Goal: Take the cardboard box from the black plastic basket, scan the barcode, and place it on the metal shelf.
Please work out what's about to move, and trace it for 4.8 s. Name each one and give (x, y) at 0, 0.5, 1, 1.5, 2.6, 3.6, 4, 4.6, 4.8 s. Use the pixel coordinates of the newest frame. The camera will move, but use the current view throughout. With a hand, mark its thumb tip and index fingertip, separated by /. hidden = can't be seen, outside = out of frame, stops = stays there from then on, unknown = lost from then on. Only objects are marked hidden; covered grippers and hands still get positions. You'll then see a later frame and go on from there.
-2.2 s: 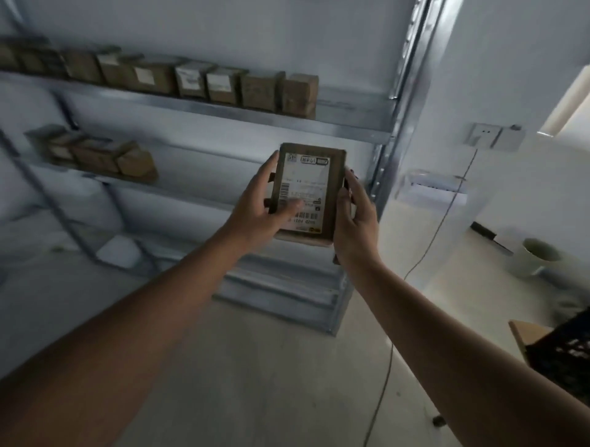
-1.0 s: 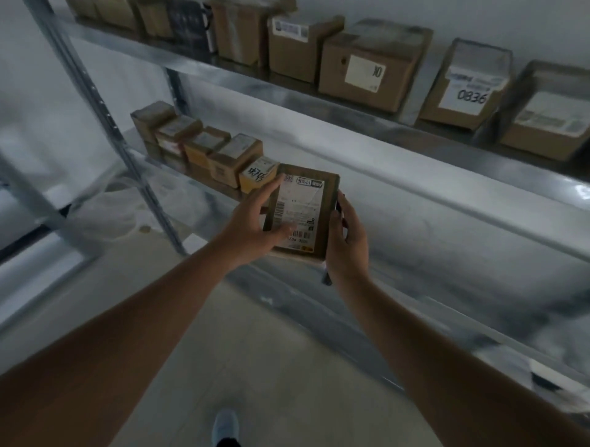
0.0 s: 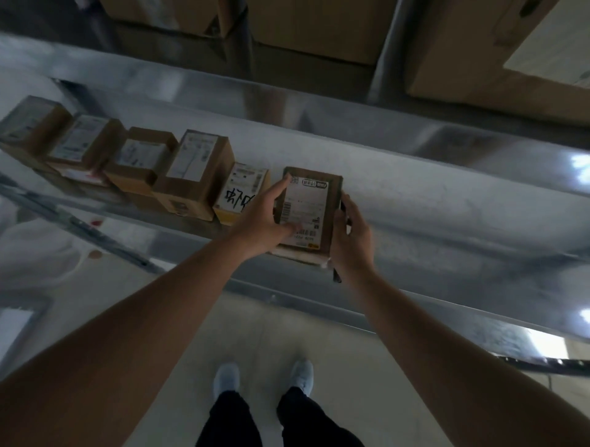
cardboard box with large white label: (306, 215) (301, 203) (304, 206) (304, 211) (304, 211) hidden hidden hidden hidden
black handheld barcode scanner: (344, 219) (335, 206) (340, 208) (341, 215) hidden hidden hidden hidden hidden
left hand: (303, 227)/(287, 174) (295, 210)/(285, 166) (296, 207)/(294, 174) (289, 217)/(294, 181) unknown
right hand: (341, 208)/(343, 191) (330, 191)/(331, 179) (342, 195)/(344, 181) (340, 223)/(345, 194) unknown

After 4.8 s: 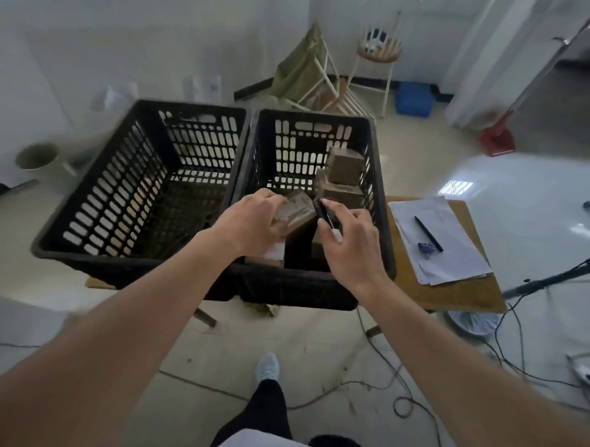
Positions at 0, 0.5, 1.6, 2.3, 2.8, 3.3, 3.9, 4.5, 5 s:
cardboard box with torn label: (296, 213) (296, 213) (293, 219) (298, 171) (280, 124) (257, 101) (251, 100) (197, 90) outside
black handheld barcode scanner: (326, 215) (318, 196) (318, 201) (323, 165) (304, 134) (288, 130) (289, 113) (261, 79) outside
left hand: (288, 218)/(285, 196) (292, 219)/(289, 197) (294, 221)/(283, 190) (289, 170)/(290, 132) (262, 132)/(277, 77) (237, 114)/(251, 54) (231, 111)/(239, 45) (164, 110)/(125, 31) unknown
right hand: (322, 220)/(327, 198) (314, 197)/(318, 185) (318, 205)/(320, 192) (322, 164)/(322, 151) (302, 135)/(297, 120) (290, 129)/(283, 120) (283, 112)/(281, 100) (253, 71)/(250, 38) outside

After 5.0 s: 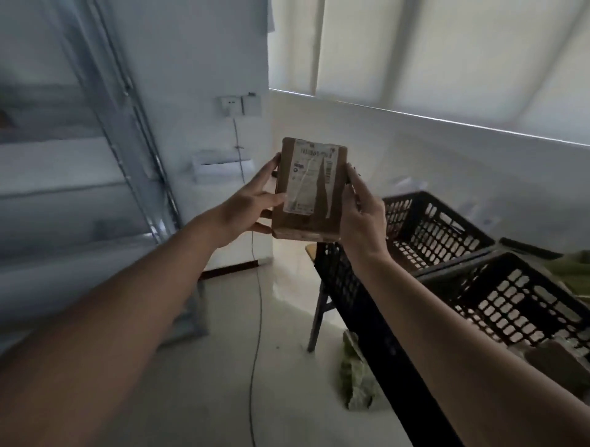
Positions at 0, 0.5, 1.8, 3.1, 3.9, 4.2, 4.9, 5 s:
cardboard box with torn label: (310, 190) (32, 217) outside outside outside outside stops
black handheld barcode scanner: (352, 192) (102, 208) outside outside outside outside outside outside
left hand: (287, 193)/(285, 153) (21, 237)/outside outside outside outside outside outside outside
right hand: (346, 186)/(345, 166) (87, 203)/(91, 175) outside outside outside outside outside outside

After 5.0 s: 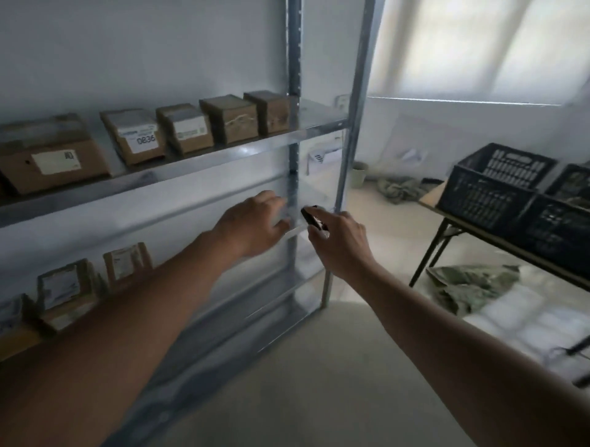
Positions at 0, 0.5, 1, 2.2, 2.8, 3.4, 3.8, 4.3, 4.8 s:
small cardboard box with red-printed tape: hidden hidden hidden (562, 212) (556, 221) (578, 205) outside outside outside
black handheld barcode scanner: (313, 218) (551, 211) outside outside outside outside outside outside outside
left hand: (289, 218)/(282, 200) (523, 203)/(508, 182) outside/(589, 169) (561, 205)/(565, 209) (549, 219)/(569, 218) (576, 196)/(577, 191) (589, 181)/outside outside (588, 162)/outside
right hand: (313, 224)/(305, 204) (552, 216)/(547, 195) outside outside outside outside outside outside outside

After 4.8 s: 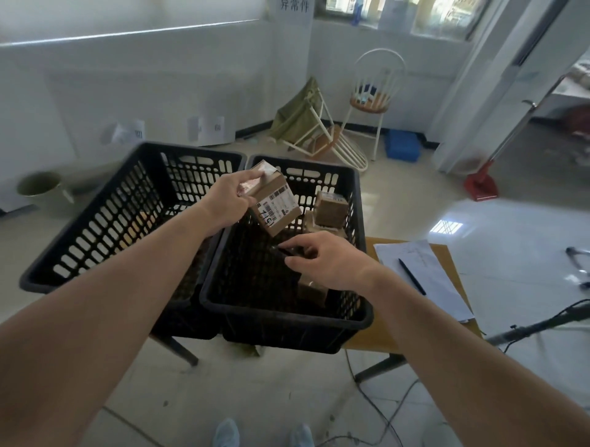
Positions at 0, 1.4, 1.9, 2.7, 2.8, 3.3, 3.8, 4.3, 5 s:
small cardboard box with red-printed tape: (271, 198) (132, 215) hidden hidden hidden hidden hidden hidden hidden
black handheld barcode scanner: (286, 252) (175, 173) outside hidden hidden hidden hidden hidden hidden
left hand: (253, 199)/(263, 169) (90, 201)/(65, 187) unknown
right hand: (286, 255)/(277, 242) (166, 177)/(148, 145) outside unknown

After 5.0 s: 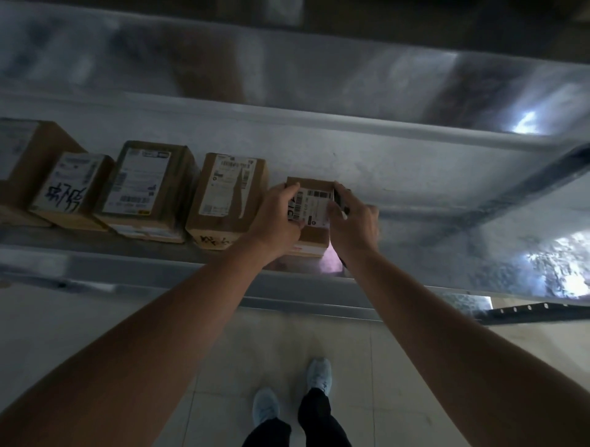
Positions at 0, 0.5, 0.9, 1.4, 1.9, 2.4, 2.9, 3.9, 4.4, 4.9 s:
black handheld barcode scanner: (341, 203) (372, 214) (550, 307) hidden hidden hidden hidden hidden hidden hidden
left hand: (300, 226)/(291, 186) (320, 227)/(327, 187) (491, 296)/(487, 223) unknown
right hand: (335, 199)/(340, 179) (367, 220)/(376, 188) (548, 322)/(555, 265) unknown

